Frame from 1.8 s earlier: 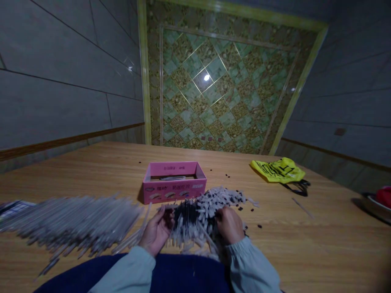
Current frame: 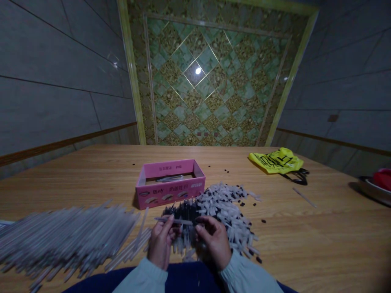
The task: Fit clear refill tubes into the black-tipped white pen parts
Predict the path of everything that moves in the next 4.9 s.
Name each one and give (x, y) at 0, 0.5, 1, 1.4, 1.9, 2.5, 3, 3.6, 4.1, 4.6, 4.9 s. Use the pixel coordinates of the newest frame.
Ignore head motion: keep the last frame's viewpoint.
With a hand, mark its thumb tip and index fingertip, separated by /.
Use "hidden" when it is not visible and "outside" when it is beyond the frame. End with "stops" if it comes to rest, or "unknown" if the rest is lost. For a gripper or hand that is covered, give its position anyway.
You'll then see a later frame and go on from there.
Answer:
translucent white pen barrel: (174, 221) (174, 222) (176, 221) (180, 224) (179, 222) (180, 223) (175, 221) (177, 212) (185, 219) (186, 223) (189, 223)
left hand: (175, 218)/(173, 219) (175, 218)/(173, 219) (179, 218)/(177, 218) (183, 221)/(184, 221) (180, 219)/(180, 219) (180, 219)/(180, 219) (176, 216)/(178, 218) (178, 218)/(180, 211) (182, 223)/(185, 217) (183, 226)/(187, 221) (184, 226)/(189, 223)
right hand: (196, 226)/(196, 221) (196, 227)/(196, 224) (198, 227)/(196, 225) (203, 221)/(206, 236) (201, 224)/(201, 235) (201, 224)/(201, 235) (204, 220)/(200, 221) (213, 221)/(205, 212) (211, 216)/(207, 214) (212, 212)/(207, 210) (209, 214)/(204, 212)

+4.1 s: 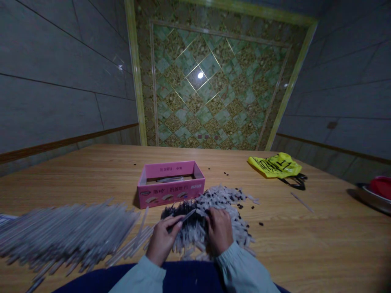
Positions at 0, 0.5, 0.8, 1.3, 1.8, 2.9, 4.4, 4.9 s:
translucent white pen barrel: (185, 218) (185, 222) (188, 223) (188, 227) (189, 228) (196, 202) hidden hidden
small translucent pen cap: (202, 213) (205, 215) (203, 218) (200, 221) (199, 225) (208, 207) hidden hidden
left hand: (182, 223)/(184, 216) (183, 225)/(187, 221) (184, 225)/(188, 223) (185, 224)/(185, 238) (185, 228)/(188, 230) (144, 222)/(143, 219) (166, 216)/(168, 211) (172, 217)/(170, 213)
right hand: (210, 217)/(206, 214) (210, 212)/(206, 210) (208, 214)/(203, 213) (204, 221)/(199, 217) (203, 223)/(199, 222) (211, 207)/(211, 205) (194, 230)/(195, 227) (196, 228)/(198, 228)

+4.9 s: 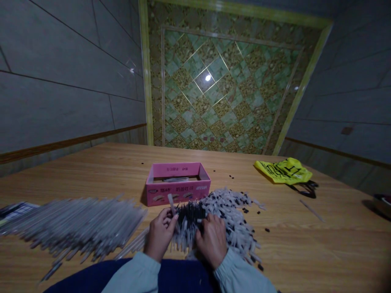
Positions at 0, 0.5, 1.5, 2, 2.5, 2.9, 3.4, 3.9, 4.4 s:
translucent white pen barrel: (172, 207) (154, 213) (166, 208) (166, 223) stops
left hand: (178, 216)/(176, 212) (159, 213)/(159, 209) (170, 212)/(170, 210) (167, 228)/(168, 222) stops
right hand: (201, 228)/(202, 229) (199, 238)/(199, 239) (199, 231)/(198, 232) (212, 217)/(209, 214) (217, 227)/(215, 226) (220, 233)/(218, 227) (206, 229)/(206, 228) (220, 233)/(218, 232) (225, 236)/(222, 234)

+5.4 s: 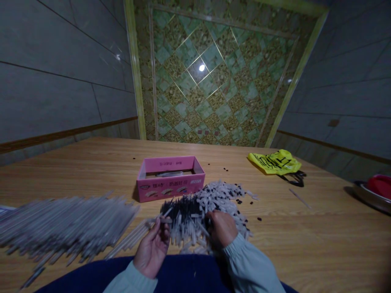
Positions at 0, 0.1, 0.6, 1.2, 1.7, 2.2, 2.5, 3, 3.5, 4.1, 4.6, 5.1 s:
left hand: (161, 224)/(162, 218) (161, 224)/(162, 217) (161, 223)/(162, 218) (162, 223)/(163, 217) (163, 224)/(163, 218) (162, 224)/(163, 217) (163, 223)/(163, 217) (163, 223)/(163, 217) (164, 222)/(164, 217) (171, 221)/(170, 220) (172, 222)/(171, 222) (174, 222)/(172, 223)
right hand: (215, 227)/(209, 222) (214, 227)/(209, 223) (214, 226)/(210, 221) (206, 213)/(205, 210) (201, 215)/(202, 211) (191, 226)/(189, 218) (188, 225)/(188, 227) (197, 216)/(189, 220) (192, 221)/(189, 222) (188, 228)/(189, 223) stops

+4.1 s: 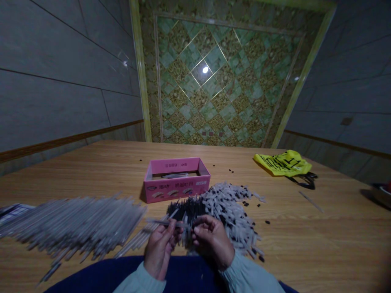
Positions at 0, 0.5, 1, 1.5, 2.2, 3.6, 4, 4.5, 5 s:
translucent white pen barrel: (166, 223) (167, 224) (169, 226) (171, 227) (171, 225) (173, 219) (177, 221) (191, 226) (198, 233)
left hand: (178, 223)/(177, 221) (179, 223)/(177, 223) (181, 223)/(179, 224) (183, 226)/(181, 225) (182, 225)/(179, 225) (177, 222)/(181, 220) (178, 224)/(184, 220) (190, 234)/(195, 233) (186, 230)/(191, 240)
right hand: (195, 229)/(196, 225) (194, 231)/(195, 226) (194, 231)/(195, 226) (197, 222)/(197, 236) (195, 226)/(198, 240) (201, 225)/(200, 226) (201, 223)/(199, 224) (206, 213)/(204, 218) unknown

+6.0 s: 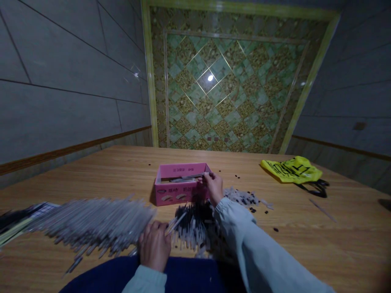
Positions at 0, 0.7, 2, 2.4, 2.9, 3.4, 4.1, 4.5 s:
translucent white pen barrel: hidden (175, 212) (175, 225) (177, 226) (178, 227) (178, 227) (199, 256) (198, 251)
left hand: (165, 233)/(168, 226) (180, 225)/(178, 221) (178, 227)/(178, 221) (181, 228)/(181, 223) (181, 229)/(181, 225) (182, 229)/(180, 225) (200, 258)/(205, 269) (199, 253)/(206, 264)
right hand: (204, 171)/(204, 174) (209, 216)/(208, 214) (224, 223)/(219, 220) (218, 231)/(213, 226) (211, 231)/(204, 227) (211, 246)/(207, 246) (219, 218)/(220, 217) (215, 224)/(213, 222)

